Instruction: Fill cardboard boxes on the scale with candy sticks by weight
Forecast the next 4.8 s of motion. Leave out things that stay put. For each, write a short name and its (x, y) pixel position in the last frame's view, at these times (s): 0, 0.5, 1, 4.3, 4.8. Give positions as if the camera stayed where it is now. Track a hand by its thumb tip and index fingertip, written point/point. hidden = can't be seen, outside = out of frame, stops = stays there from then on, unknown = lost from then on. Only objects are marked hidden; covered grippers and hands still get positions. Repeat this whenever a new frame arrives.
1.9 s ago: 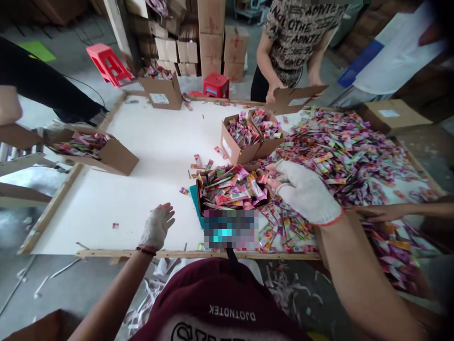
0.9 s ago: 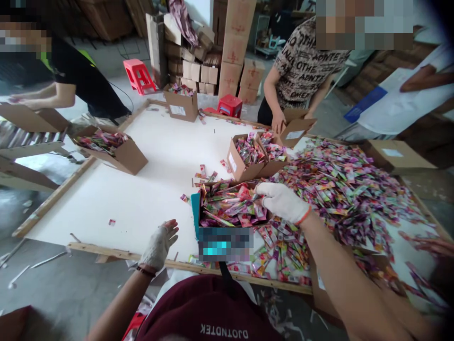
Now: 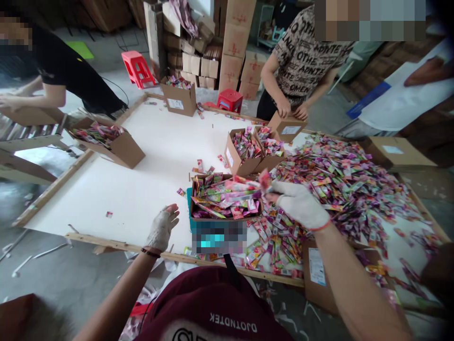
open cardboard box of candy: (337, 277) (337, 277) (337, 277) (218, 191) (218, 188)
small bunch of pink candy sticks: (264, 182) (260, 180) (258, 173) hidden hidden
left hand: (172, 208)/(175, 206) (169, 208)/(171, 206) (231, 190)/(237, 182) (176, 206)/(175, 208) (171, 211)/(172, 211)
right hand: (265, 196)/(265, 199) (261, 191)/(255, 185) (265, 182)/(264, 179) (252, 214)/(256, 206) (281, 217)/(278, 209)

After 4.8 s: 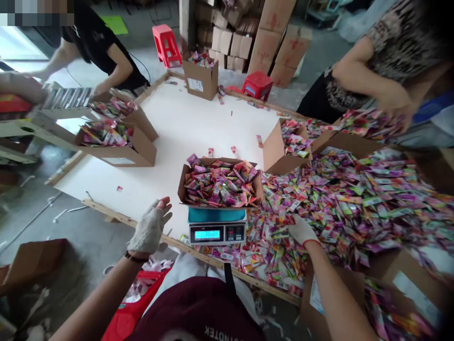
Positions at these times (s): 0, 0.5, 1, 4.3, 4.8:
open cardboard box of candy: (335, 301) (335, 301) (335, 301) outside (310, 285)
green and white candy stick: hidden (263, 208) (210, 186) hidden hidden
left hand: (166, 201)/(169, 201) (152, 200)/(157, 199) (138, 207)/(147, 206) (348, 262)/(339, 258) unknown
right hand: (289, 227)/(289, 218) (264, 185)/(264, 185) (253, 166)/(254, 161) outside outside/(341, 313)

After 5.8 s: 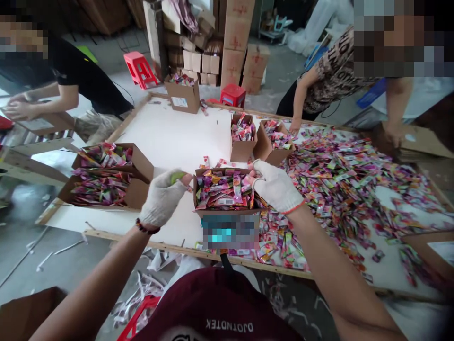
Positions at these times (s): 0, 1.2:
left hand: (191, 177)/(189, 182) (170, 203)/(167, 200)
right hand: (248, 178)/(246, 171) (273, 236)/(268, 232)

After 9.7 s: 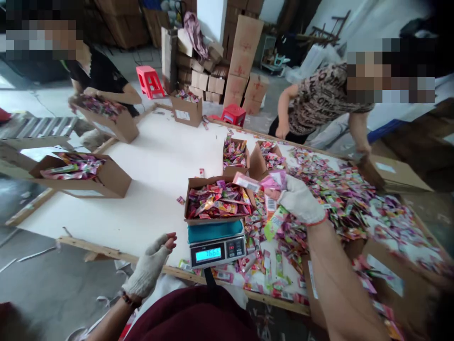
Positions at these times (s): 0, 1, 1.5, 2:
handful of colorful candy sticks: (270, 194) (259, 183) (288, 202) hidden
left hand: (177, 237)/(175, 235) (225, 196)/(225, 179) (197, 196)/(199, 189) (181, 202)/(183, 200)
right hand: (262, 193)/(261, 186) (254, 170)/(254, 176) (286, 192)/(290, 201) (281, 212)/(285, 204)

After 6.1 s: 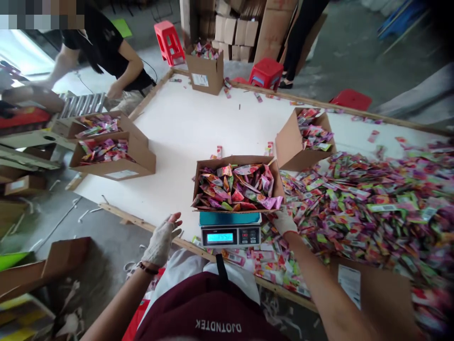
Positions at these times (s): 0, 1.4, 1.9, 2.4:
left hand: (176, 214)/(180, 215) (165, 218)/(172, 214) (177, 216)/(184, 213) (179, 206)/(185, 192)

